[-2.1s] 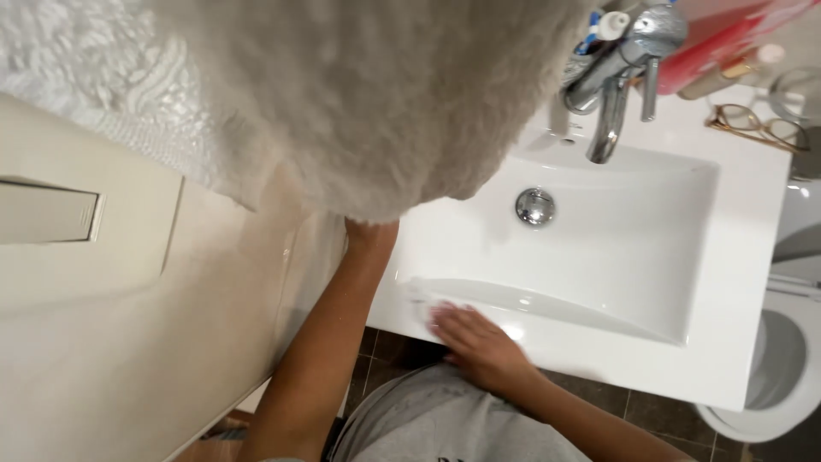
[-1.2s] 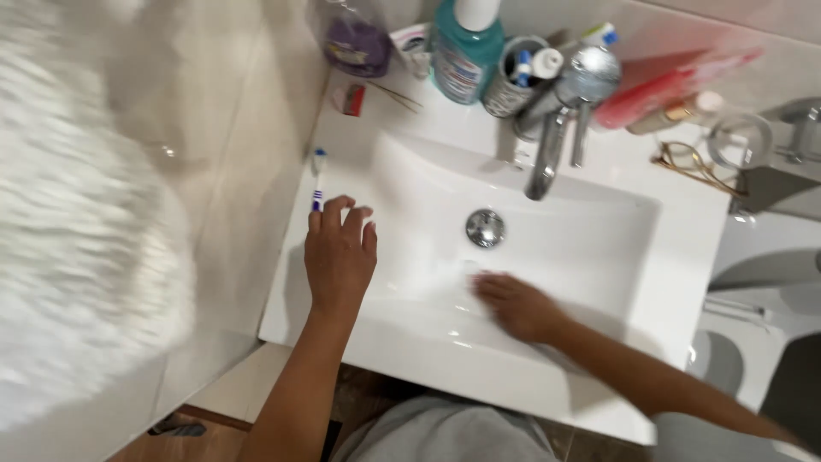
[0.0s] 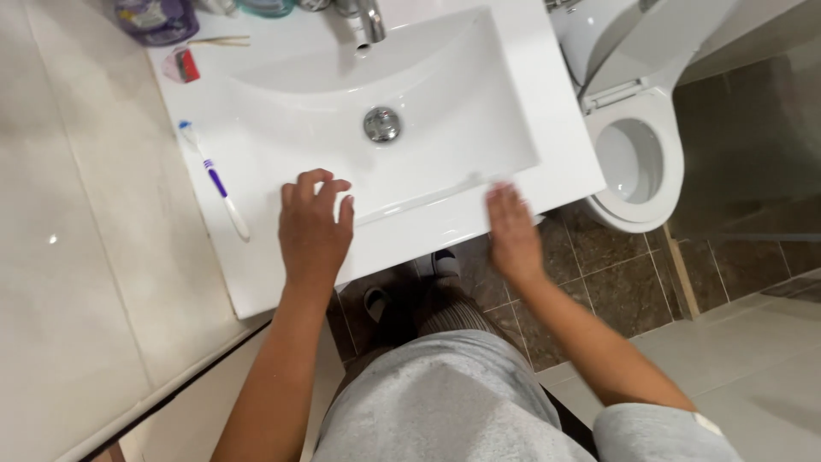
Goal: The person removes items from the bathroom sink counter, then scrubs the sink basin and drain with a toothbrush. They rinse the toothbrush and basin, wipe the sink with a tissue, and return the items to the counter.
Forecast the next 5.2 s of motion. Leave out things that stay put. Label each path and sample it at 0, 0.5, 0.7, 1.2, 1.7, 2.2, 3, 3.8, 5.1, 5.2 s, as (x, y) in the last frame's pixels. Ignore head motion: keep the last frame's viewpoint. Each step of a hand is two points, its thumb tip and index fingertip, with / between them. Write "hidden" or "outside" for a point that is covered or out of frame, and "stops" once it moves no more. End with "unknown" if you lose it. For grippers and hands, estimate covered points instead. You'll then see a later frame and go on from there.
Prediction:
white cleaning tissue: (500, 184) (579, 126) (419, 110) (371, 110) (405, 103) (391, 119) (382, 107) hidden (393, 155) (400, 151)
left hand: (344, 202)/(344, 193) outside outside (358, 106)/(344, 81) (397, 109)/(393, 104) (364, 86)/(374, 112) (369, 76)/(380, 78) (282, 45)/(300, 65) (409, 152)/(400, 153) (412, 144)/(402, 142)
right hand: (499, 228)/(489, 190) (587, 137)/(581, 116) (436, 118)/(427, 100) (371, 114)/(371, 109) (433, 111)/(429, 107) (395, 98)/(393, 96) outside (401, 107)/(407, 109) (418, 162)/(422, 162) (418, 158)/(420, 153)

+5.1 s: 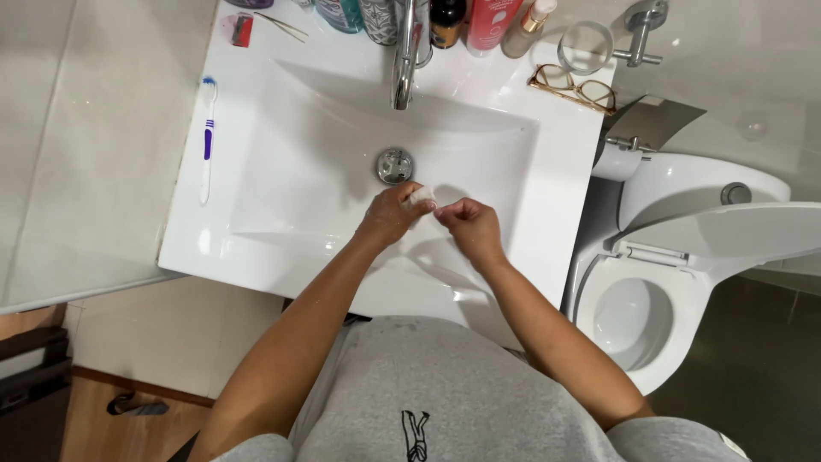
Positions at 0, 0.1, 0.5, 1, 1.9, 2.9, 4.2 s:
white cleaning tissue: (421, 196) (427, 197) (458, 194) (475, 177) (431, 176) (389, 196) (231, 85)
left hand: (435, 203)/(430, 198) (440, 198)/(436, 189) (418, 197)/(421, 190) (462, 189)/(453, 184) (394, 156)/(389, 171) (329, 189)/(330, 178) (159, 165)/(143, 151)
right hand: (438, 216)/(443, 217) (440, 212)/(445, 209) (498, 188)/(499, 189) (497, 183)/(518, 165) (468, 177)/(468, 178) (381, 233)/(385, 196) (211, 126)/(215, 85)

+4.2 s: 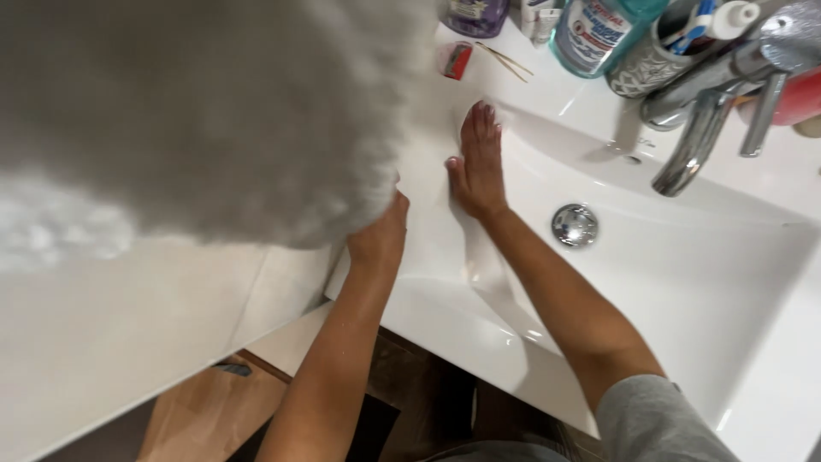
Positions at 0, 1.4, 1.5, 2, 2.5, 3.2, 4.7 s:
white cleaning tissue: (485, 118) outside outside outside outside (696, 237) (459, 346)
left hand: (397, 195)/(390, 179) (647, 315)/(646, 307) (668, 323)/(666, 317) (663, 327)/(659, 321) (654, 312)/(653, 306) (583, 299)/(580, 294) (449, 401)/(448, 405)
right hand: (449, 158)/(464, 114) outside outside (804, 416)/outside outside (681, 271)/(682, 240) (481, 355)/(460, 341)

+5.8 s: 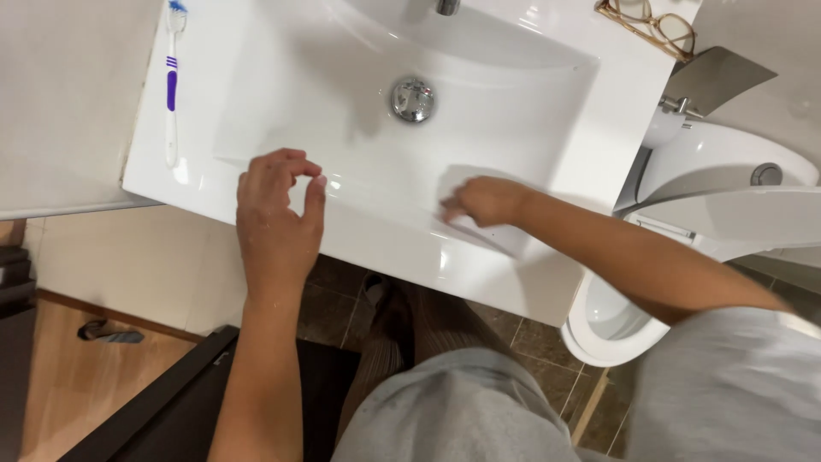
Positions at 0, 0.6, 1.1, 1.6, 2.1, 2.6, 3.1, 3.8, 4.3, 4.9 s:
white cleaning tissue: (452, 209) (514, 210) (395, 79) (376, 63) (414, 82) hidden hidden hidden hidden (312, 82)
left hand: (322, 182)/(318, 177) outside outside (374, 14)/(358, 8) (411, 28)/(422, 56) (449, 73)/(443, 73) (439, 27)/(429, 46) outside/(369, 42) (354, 67)/(361, 104) (283, 61)/(304, 83)
right hand: (478, 210)/(449, 222) (522, 202)/(504, 197) (393, 28)/(395, 39) (377, 78)/(389, 66) (412, 67)/(408, 37) outside outside (427, 105)/(421, 89) (416, 141)/(411, 129) (325, 82)/(321, 79)

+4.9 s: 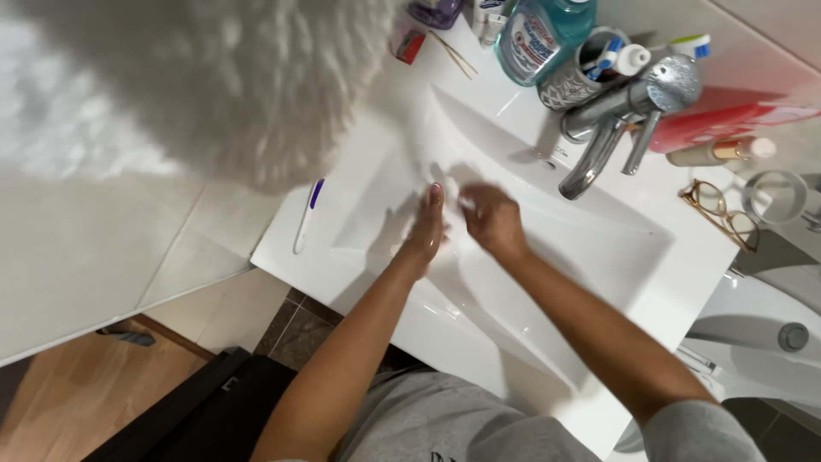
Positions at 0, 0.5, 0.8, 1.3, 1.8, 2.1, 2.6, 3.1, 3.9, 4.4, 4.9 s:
white cleaning tissue: (450, 199) (571, 210) (569, 227) (577, 278) (533, 267) (454, 261) (548, 324) (683, 323) (751, 250) (680, 251) (676, 237)
brown-framed eyeglasses: (722, 213) (722, 213) (722, 213) (722, 213) (722, 213) (722, 213) (722, 213) (775, 238) hidden hidden (508, 259)
red cosmetic tube: (725, 124) (725, 124) (725, 124) (725, 124) (725, 124) (725, 124) (725, 124) (725, 124) (725, 124) (725, 124) (765, 177)
left hand: (441, 187)/(436, 190) (460, 240)/(453, 181) (461, 230)/(465, 192) (449, 280)/(469, 229) (454, 233)/(469, 224) (445, 223)/(456, 214) (475, 262)/(484, 255) (718, 241)/(741, 240) (725, 180)/(780, 173) (734, 199)/(787, 188) (787, 167)/outside
right hand: (461, 200)/(457, 196) (565, 223)/(557, 209) (571, 246)/(560, 231) (599, 297)/(571, 268) (531, 306)/(533, 270) (453, 296)/(440, 271) (549, 353)/(535, 346) (629, 325)/(675, 310) (684, 257)/(743, 237) (641, 284)/(662, 242) (609, 258)/(668, 218)

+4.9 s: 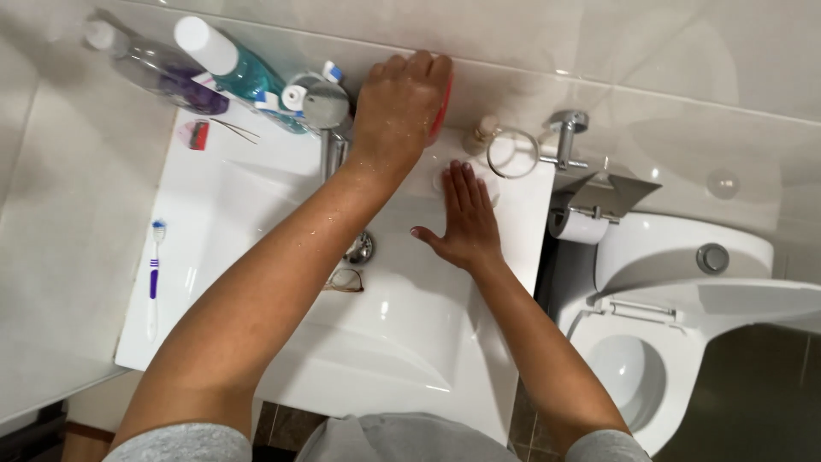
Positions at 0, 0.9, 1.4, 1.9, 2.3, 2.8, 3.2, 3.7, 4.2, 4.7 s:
white cleaning tissue: (462, 184) (421, 149) (400, 152) (380, 155) (364, 157) (383, 162) (413, 141) (421, 204) (387, 288) (387, 288)
purple and white toothbrush: (154, 280) (154, 280) (154, 280) (154, 280) (154, 280) (154, 280) (154, 280) (154, 280) (189, 242) (397, 174)
red cosmetic tube: (439, 108) (424, 88) stops
left hand: (428, 94)/(439, 66) (362, 75)/(353, 73) (373, 59)/(367, 69) (351, 61)/(352, 74) (348, 71)/(356, 67) (383, 58)/(384, 68) (369, 77)/(375, 78) (249, 138)/(238, 126) (208, 258)/(192, 243) (308, 124)/(303, 123)
right hand: (411, 229)/(447, 170) (391, 204)/(407, 151) (372, 172)/(371, 114) (364, 198)/(386, 135) (349, 177)/(370, 127) (361, 191)/(371, 157) (391, 180)/(401, 138) (427, 228)/(407, 214) (323, 282)/(325, 252) (401, 222)/(403, 182)

